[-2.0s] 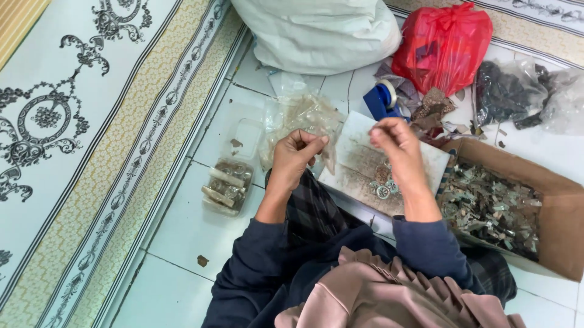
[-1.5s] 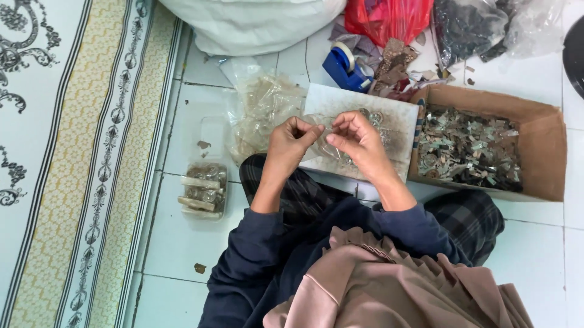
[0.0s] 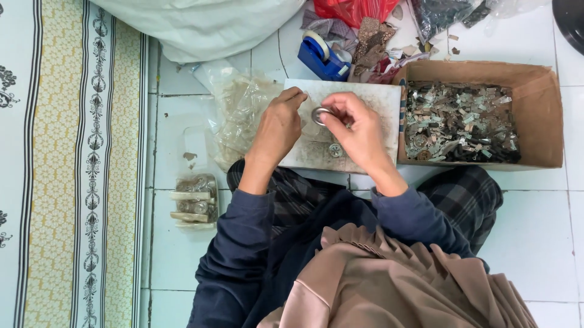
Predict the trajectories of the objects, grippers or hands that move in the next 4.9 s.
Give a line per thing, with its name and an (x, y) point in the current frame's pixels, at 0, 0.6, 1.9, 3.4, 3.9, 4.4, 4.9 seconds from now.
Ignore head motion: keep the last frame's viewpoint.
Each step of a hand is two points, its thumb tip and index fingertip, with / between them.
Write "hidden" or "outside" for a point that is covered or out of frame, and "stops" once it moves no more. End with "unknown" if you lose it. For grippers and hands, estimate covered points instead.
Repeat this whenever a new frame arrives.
small clear plastic bag: (312, 123) (305, 123) (303, 105) (304, 104) (312, 104) (314, 119) (310, 105)
round metal buckle: hidden hidden hidden hidden (349, 132) (328, 105) hidden
left hand: (293, 111)/(306, 96) (285, 113)/(298, 92) (283, 104)/(289, 78) (286, 108)/(290, 83) (292, 110)/(299, 83) (297, 115)/(302, 89) (293, 109)/(297, 82)
right hand: (319, 118)/(322, 103) (353, 143)/(364, 134) (331, 146)/(330, 132) (344, 130)/(345, 118) (347, 139)/(351, 128) (332, 106)/(333, 94) (336, 128)/(333, 118)

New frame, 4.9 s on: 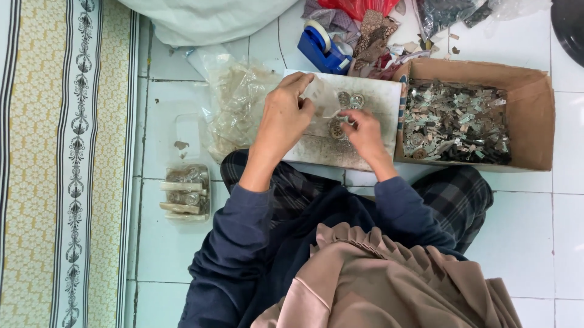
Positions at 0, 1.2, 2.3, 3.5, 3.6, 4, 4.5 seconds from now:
small clear plastic bag: (322, 98) (324, 108) (324, 112) (328, 112) (325, 112) (329, 118) (324, 119)
round metal buckle: hidden hidden hidden (358, 123) (357, 118) (325, 107) hidden
left hand: (304, 101)/(311, 74) (308, 111)/(313, 82) (304, 108)/(315, 87) (308, 115)/(314, 86) (306, 112)/(312, 87) (310, 107)/(316, 81) (306, 110)/(311, 88)
right hand: (342, 124)/(340, 113) (348, 94)/(351, 84) (351, 123)/(355, 118) (356, 126)/(360, 123) (360, 122)/(364, 120) (334, 104)/(342, 95) (346, 120)/(344, 107)

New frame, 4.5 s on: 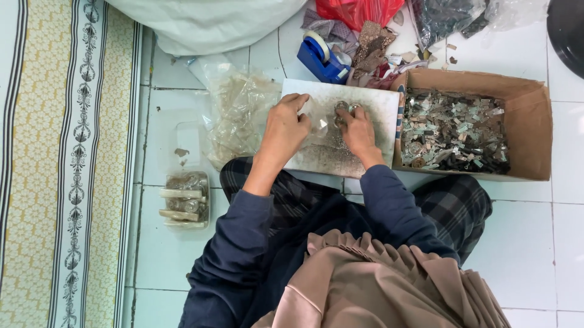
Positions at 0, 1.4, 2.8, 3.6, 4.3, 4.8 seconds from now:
small clear plastic bag: (318, 123) (323, 122) (323, 117) (326, 105) (326, 106) (328, 110)
round metal buckle: (341, 108) (319, 109) hidden hidden hidden hidden
left hand: (301, 114)/(306, 93) (303, 110)/(307, 88) (306, 113)/(309, 89) (306, 111)/(312, 87) (302, 106)/(306, 81) (309, 111)/(313, 85)
right hand: (342, 125)/(340, 112) (329, 104)/(335, 92) (335, 100)/(341, 91) (350, 126)/(356, 122) (357, 93)/(359, 85) (353, 115)/(355, 108)

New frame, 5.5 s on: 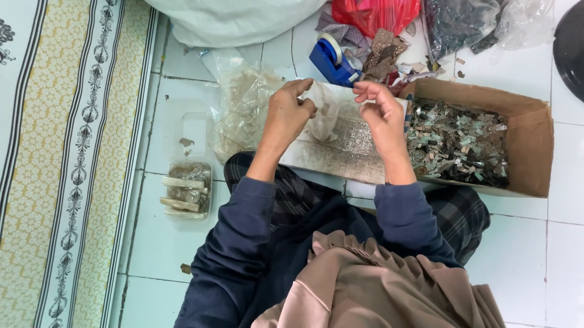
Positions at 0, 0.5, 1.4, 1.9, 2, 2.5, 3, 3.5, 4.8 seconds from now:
small clear plastic bag: (322, 112) (343, 96) (340, 139) (340, 168) (340, 170) (342, 177) (340, 184) (337, 181) (333, 183)
left hand: (306, 103)/(310, 80) (301, 88)/(303, 72) (307, 154)/(309, 126) (330, 160)/(338, 156) (331, 159)/(342, 152) (323, 168)/(335, 162) (332, 142)/(325, 138) (319, 142)/(325, 135) (326, 163)/(324, 152)
right hand: (362, 107)/(356, 85) (349, 96)/(353, 92) (352, 162)/(345, 154) (350, 189)/(345, 182) (349, 188)/(344, 181) (360, 162)/(350, 139) (350, 156)/(350, 151) (348, 163)/(345, 159) (347, 166)/(344, 162)

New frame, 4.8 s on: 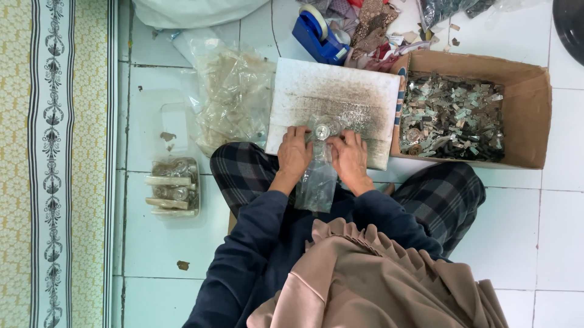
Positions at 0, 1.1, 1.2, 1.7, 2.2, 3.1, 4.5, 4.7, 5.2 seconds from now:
small clear plastic bag: (318, 166) (329, 136) (330, 128) (329, 145) (327, 150) (326, 140) (326, 136) (326, 135) (324, 127)
left hand: (310, 144)/(308, 132) (323, 110)/(317, 114) (325, 103)/(320, 107) (314, 145)/(303, 134) (302, 154)/(298, 131) (307, 175)/(324, 153) (319, 163)/(319, 146) (336, 173)/(331, 145) (329, 173)/(328, 145)
right hand: (332, 147)/(329, 142) (340, 115)/(342, 101) (341, 106)/(345, 90) (342, 148)/(342, 136) (342, 159)/(343, 150) (341, 163)/(337, 145) (339, 154)/(348, 136) (339, 153)/(346, 135) (328, 154)/(329, 138)

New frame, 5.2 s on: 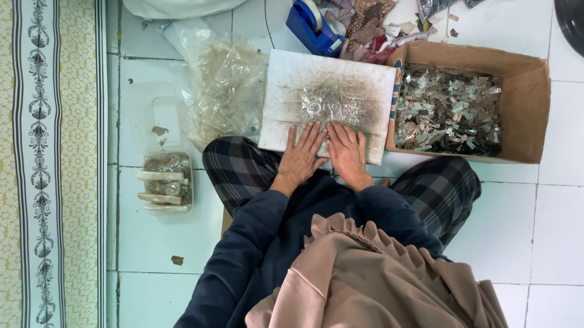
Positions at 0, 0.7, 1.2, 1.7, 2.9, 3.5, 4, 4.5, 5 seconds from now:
left hand: (326, 159)/(325, 131) (317, 146)/(316, 135) (304, 131)/(304, 116) (310, 132)/(316, 121) (310, 125)/(302, 127) (310, 125)/(315, 119) (314, 119)/(312, 116) (315, 110)/(321, 107) (314, 111)/(322, 111)
right hand: (326, 140)/(327, 123) (332, 139)/(334, 134) (328, 122)/(334, 118) (333, 121)/(336, 117) (337, 121)/(343, 120) (337, 127)/(340, 118) (341, 112)/(347, 114) (340, 100)/(350, 104) (342, 44)/(343, 43)

